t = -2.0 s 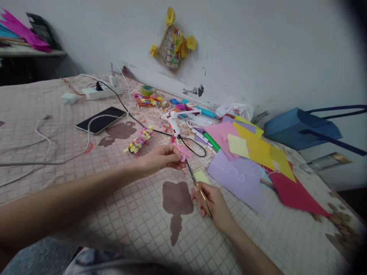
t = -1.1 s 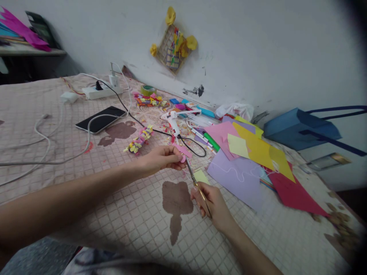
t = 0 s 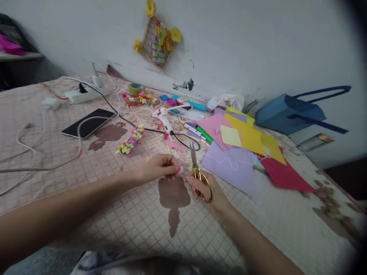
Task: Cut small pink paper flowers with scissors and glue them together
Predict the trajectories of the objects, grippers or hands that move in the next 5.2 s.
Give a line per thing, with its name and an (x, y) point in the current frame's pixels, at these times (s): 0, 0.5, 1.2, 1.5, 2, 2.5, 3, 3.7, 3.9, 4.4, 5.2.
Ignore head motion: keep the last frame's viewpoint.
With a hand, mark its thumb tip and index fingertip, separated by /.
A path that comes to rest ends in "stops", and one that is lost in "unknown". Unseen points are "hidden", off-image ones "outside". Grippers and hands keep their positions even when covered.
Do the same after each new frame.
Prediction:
gold-handled scissors: (196, 170) (195, 169) (195, 170) (195, 170) (195, 171) (196, 170) (193, 170) (197, 169) (197, 170) (197, 169) (191, 177)
small pink paper flower cutout: (180, 171) (184, 178) (183, 180) (184, 181) (184, 180) (183, 178) (184, 181) (185, 180) (185, 180) (184, 177) (180, 158)
left hand: (183, 170)/(178, 172) (185, 174)/(180, 179) (188, 182)/(183, 187) (187, 180)/(183, 183) (186, 179)/(182, 182) (186, 178)/(182, 181) (185, 181)/(188, 176) (186, 182)/(183, 182) (186, 178)/(184, 181) (186, 176)/(182, 180) (179, 161)/(177, 164)
right hand: (188, 177)/(187, 183) (187, 179)/(187, 183) (186, 179)/(188, 186) (187, 181)/(187, 185) (186, 181)/(186, 185) (187, 179)/(187, 184) (188, 182)/(189, 187) (188, 180)/(188, 184) (188, 180)/(188, 184) (188, 178)/(188, 183) (188, 179)/(188, 193)

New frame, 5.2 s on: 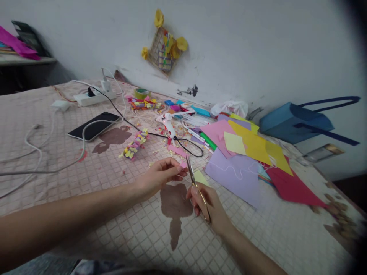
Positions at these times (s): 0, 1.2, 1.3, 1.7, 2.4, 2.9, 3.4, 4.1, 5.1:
gold-handled scissors: (194, 186) (193, 186) (193, 186) (193, 186) (193, 186) (194, 187) (194, 186) (194, 186) (199, 179)
small pink paper flower cutout: (184, 165) (182, 163) (182, 163) (182, 163) (181, 162) (181, 160) (182, 161) (182, 160) (187, 187)
left hand: (183, 168)/(180, 171) (180, 166)/(179, 168) (180, 166)/(179, 168) (181, 167)/(179, 170) (181, 165)/(179, 167) (180, 162)/(179, 166) (182, 162)/(179, 166) (182, 162)/(179, 165) (190, 191)/(187, 191)
right hand: (192, 187)/(191, 202) (188, 190)/(187, 202) (188, 190)/(187, 202) (188, 190)/(188, 202) (188, 191)/(189, 202) (190, 191)/(189, 203) (190, 189)/(190, 202) (191, 188)/(190, 201) (189, 188)/(190, 193)

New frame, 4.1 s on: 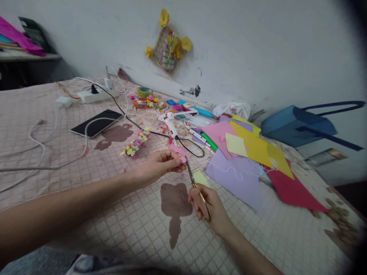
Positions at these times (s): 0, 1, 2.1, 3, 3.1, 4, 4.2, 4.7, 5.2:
gold-handled scissors: (194, 186) (200, 179) (199, 178) (196, 185) (197, 185) (199, 190) stops
small pink paper flower cutout: (183, 160) (187, 187) (187, 186) (185, 169) (184, 166) (184, 171) stops
left hand: (183, 161)/(181, 164) (190, 190)/(187, 190) (189, 189)/(187, 192) (187, 170)/(184, 173) (187, 168)/(183, 171) (187, 172)/(182, 174) stops
right hand: (191, 188)/(190, 201) (190, 187)/(190, 193) (190, 188)/(190, 194) (192, 188)/(191, 200) (194, 190)/(194, 202) (198, 198)/(209, 210) stops

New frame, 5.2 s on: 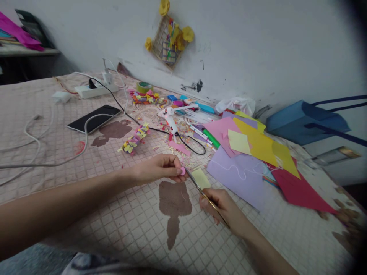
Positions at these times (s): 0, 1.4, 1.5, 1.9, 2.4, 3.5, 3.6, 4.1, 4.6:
gold-handled scissors: (200, 191) (201, 191) (201, 191) (201, 191) (203, 191) (203, 178) stops
small pink paper flower cutout: (183, 171) (183, 172) (183, 172) (182, 171) (182, 171) (188, 189) (188, 190) (189, 193) (189, 186)
left hand: (185, 173)/(182, 173) (185, 174)/(181, 175) (185, 174)/(181, 175) (184, 172)/(181, 174) (184, 172)/(181, 174) (191, 191)/(187, 193) (191, 192)/(187, 194) (189, 193)/(188, 191) (191, 186)/(188, 181)
right hand: (199, 199)/(208, 212) (197, 203)/(210, 212) (198, 203)/(210, 212) (198, 202)/(212, 212) (199, 202)/(205, 209) (191, 191)/(192, 193) (192, 191)/(192, 194) (192, 192)/(191, 192) (191, 188)/(193, 191)

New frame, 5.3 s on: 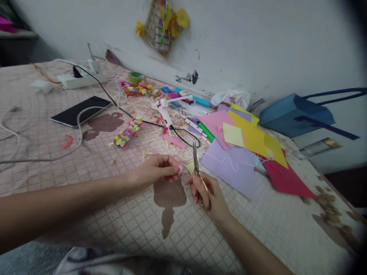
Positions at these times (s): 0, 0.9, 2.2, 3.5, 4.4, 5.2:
gold-handled scissors: (197, 173) (191, 182) (193, 185) (194, 186) stops
small pink paper flower cutout: (179, 170) (177, 159) (177, 161) (176, 162) (176, 162) (175, 165)
left hand: (183, 170)/(180, 173) (178, 159)/(175, 163) (179, 162)/(175, 164) (179, 162)/(175, 164) (178, 162)/(175, 164) (178, 166)/(174, 166)
right hand: (193, 177)/(189, 187) (187, 189)/(189, 201) (189, 190)/(196, 204) (190, 189)/(198, 204) (189, 192)/(200, 207) (188, 195)/(202, 207)

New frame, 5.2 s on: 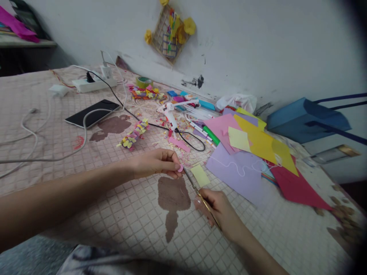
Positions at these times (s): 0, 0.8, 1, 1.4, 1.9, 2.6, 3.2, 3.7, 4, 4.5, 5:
gold-handled scissors: (198, 192) (198, 193) (198, 193) (198, 193) (200, 199) (200, 159) (199, 164) stops
small pink paper flower cutout: (181, 168) (180, 167) (180, 167) (179, 166) (179, 164) (185, 167) (187, 174) (187, 175) (186, 176) stops
left hand: (183, 169)/(179, 168) (183, 168)/(179, 167) (182, 168)/(179, 167) (182, 166)/(178, 166) (181, 163)/(178, 165) (177, 171)/(185, 172) (179, 177)/(189, 180) (180, 177)/(185, 178) (184, 176)/(184, 177) stops
right hand: (193, 199)/(207, 212) (192, 199)/(206, 212) (193, 200)/(206, 212) (193, 200)/(206, 210) (191, 203)/(204, 210) (192, 166)/(192, 174) (190, 175)/(191, 180) (190, 177)/(189, 180) stops

